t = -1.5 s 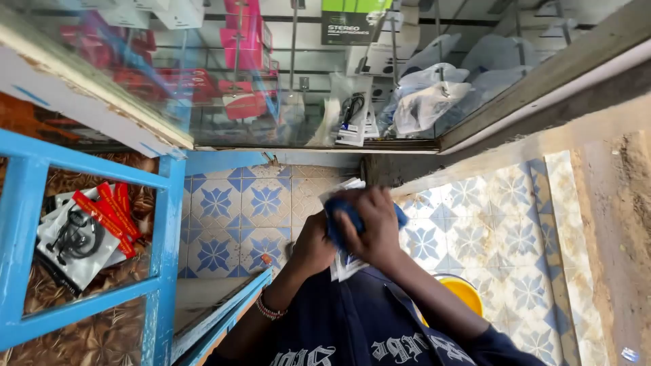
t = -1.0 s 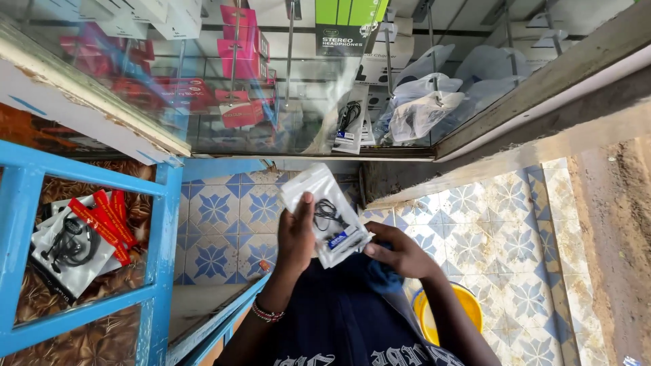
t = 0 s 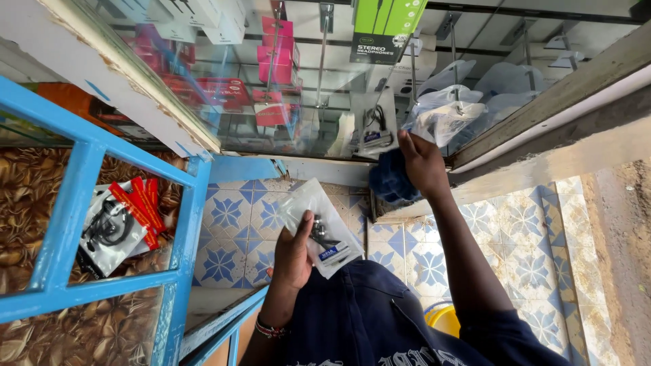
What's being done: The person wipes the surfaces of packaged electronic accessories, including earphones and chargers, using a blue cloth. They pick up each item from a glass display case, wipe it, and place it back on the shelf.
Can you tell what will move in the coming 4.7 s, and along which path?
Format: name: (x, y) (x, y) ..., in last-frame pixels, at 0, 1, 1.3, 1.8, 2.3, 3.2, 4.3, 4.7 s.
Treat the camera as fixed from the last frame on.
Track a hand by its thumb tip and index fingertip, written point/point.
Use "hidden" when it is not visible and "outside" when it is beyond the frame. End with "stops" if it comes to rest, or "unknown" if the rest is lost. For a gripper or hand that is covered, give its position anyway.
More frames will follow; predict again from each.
blue cloth: (393, 176) (405, 207) (349, 221) (389, 247) (383, 232) (378, 256) (391, 198) (404, 209)
bunch of white cable packets: (320, 229) (337, 238) (328, 211) (327, 217) (322, 221) (326, 213) (313, 241) (332, 252)
single white cable packet: (319, 227) (337, 237) (329, 212) (330, 217) (324, 221) (334, 215) (374, 139) (364, 129)
left hand: (312, 213)/(313, 209) (321, 233)/(329, 239) (316, 217)/(326, 222) (325, 205)/(335, 226) (310, 212)/(316, 237) (293, 192)/(324, 195) (304, 224)/(308, 225) (332, 263)/(333, 252)
right hand: (405, 135)/(394, 147) (381, 221)/(388, 193) (342, 246)/(360, 211) (391, 242)/(396, 243) (374, 225)/(382, 235) (371, 224)/(375, 242) (402, 156)/(403, 176) (421, 178)/(415, 188)

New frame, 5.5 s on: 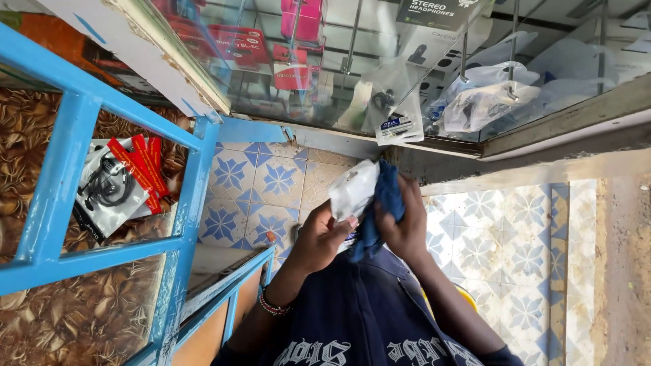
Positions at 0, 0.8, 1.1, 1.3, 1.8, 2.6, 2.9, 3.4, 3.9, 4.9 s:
blue cloth: (382, 206) (386, 229) (381, 186) (378, 179) (373, 183) (352, 215) (149, 289) (114, 298) stops
bunch of white cable packets: (352, 201) (339, 206) (351, 229) (353, 239) (338, 229) (274, 243) (285, 249) (277, 220) (321, 192) (303, 206)
left hand: (350, 222)/(361, 204) (334, 207)/(337, 222) (356, 216)/(365, 186) (358, 228)/(371, 192) (332, 192)/(356, 180) (275, 220)/(258, 251) (256, 242)/(262, 245) (273, 203)/(277, 210) (328, 190)/(318, 185) (299, 203)/(296, 196)
right hand: (378, 206)/(389, 174) (397, 216)/(385, 203) (386, 211)/(380, 178) (380, 199)/(373, 174) (369, 208)/(369, 178) (360, 199)/(336, 178) outside/(68, 327) (304, 250)/(309, 225) (338, 228)/(334, 228) (379, 116)/(403, 103)

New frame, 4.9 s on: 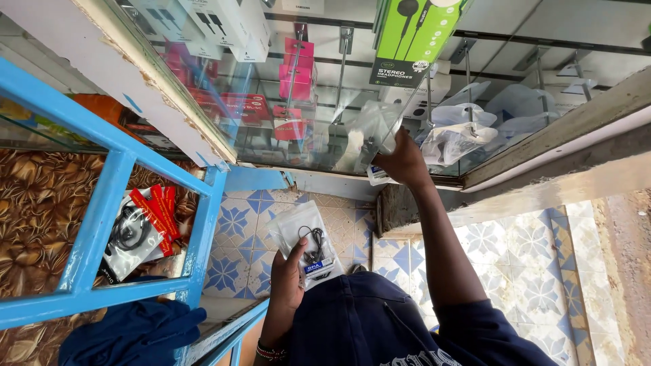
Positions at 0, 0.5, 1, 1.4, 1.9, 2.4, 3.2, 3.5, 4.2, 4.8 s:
bunch of white cable packets: (307, 244) (322, 226) (350, 236) (343, 231) (355, 232) (357, 239) (364, 227) (366, 243) (362, 242) (344, 269)
stack of white cable packets: (380, 142) (383, 214) (396, 216) (351, 235) (358, 233) (360, 234) (368, 222) (365, 239) (358, 238) hidden
left hand: (304, 241)/(301, 235) (325, 226)/(320, 223) (353, 236)/(355, 236) (346, 227)/(339, 225) (364, 231)/(355, 223) (359, 234)/(353, 211) (386, 249)/(378, 224) (381, 299)/(358, 179) (375, 257)/(366, 196) (347, 274)/(373, 222)
right hand: (371, 159)/(390, 147) (357, 243)/(376, 215) (383, 226)/(402, 204) (336, 259)/(358, 200) (356, 263)/(372, 211) (371, 259)/(369, 238) (392, 225)/(368, 221) (387, 229)/(366, 233) (386, 233)/(366, 233) (416, 223)/(405, 202)

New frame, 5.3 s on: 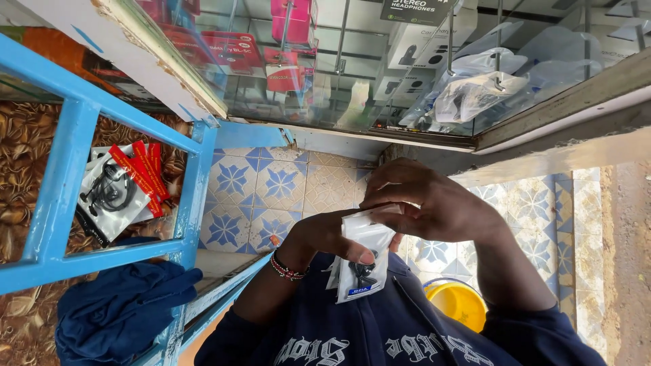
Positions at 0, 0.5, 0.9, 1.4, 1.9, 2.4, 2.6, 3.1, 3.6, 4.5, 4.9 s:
bunch of white cable packets: (364, 254) (367, 254) (362, 242) (358, 189) (350, 192) (351, 195) (352, 194) (349, 196) (362, 194) outside outside
left hand: (370, 266)/(404, 235) (378, 255)/(416, 209) (359, 256)/(392, 230) (352, 195)/(327, 169) (333, 191)/(316, 172) (340, 200)/(311, 178) (354, 208)/(316, 179) (338, 201)/(308, 187) (350, 205)/(327, 194) (635, 71)/(613, 16) outside
right hand: (376, 219)/(363, 210) (381, 227)/(380, 215) (389, 210)/(383, 203) (401, 175)/(403, 172) (400, 191)/(398, 178) (394, 184)/(395, 181) (398, 183)/(402, 179) (394, 184)/(390, 179) (406, 177)/(410, 171) outside outside

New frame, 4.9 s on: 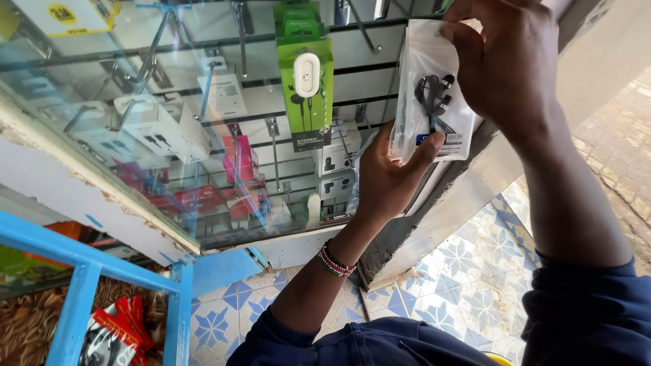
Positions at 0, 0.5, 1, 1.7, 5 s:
bunch of white cable packets: (433, 94) (424, 94) (426, 95) (417, 91) hidden
bunch of red and black cable packets: (115, 338) (115, 338) (115, 338) (115, 338) outside
left hand: (437, 139)/(426, 128) (425, 134)/(419, 122) (425, 135)/(417, 126) (415, 122)/(406, 112) outside
right hand: (446, 20)/(449, 26) (437, 27)/(441, 35) (461, 28)/(447, 34) (450, 82)/(455, 53) outside/(275, 310)

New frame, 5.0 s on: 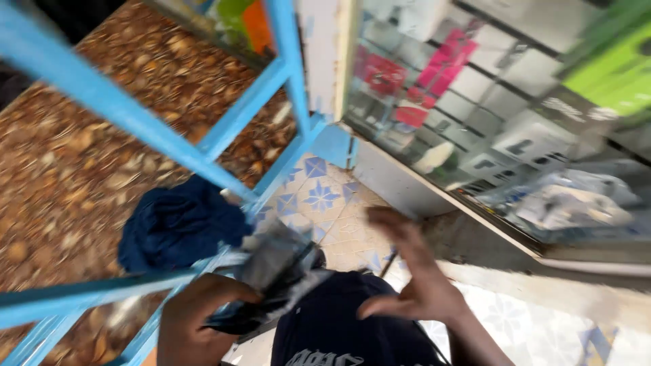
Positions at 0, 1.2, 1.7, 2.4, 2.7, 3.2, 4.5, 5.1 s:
bunch of red and black cable packets: (270, 280) (495, 299) (496, 303) (456, 264) (474, 266) (484, 263) (477, 249) (475, 263)
right hand: (369, 308)/(374, 225) (451, 320)/(467, 276) (457, 304)/(457, 265) (462, 301)/(486, 252) (503, 287)/(512, 250) (485, 290)/(490, 251) (505, 274)/(533, 249) (499, 280)/(513, 264)

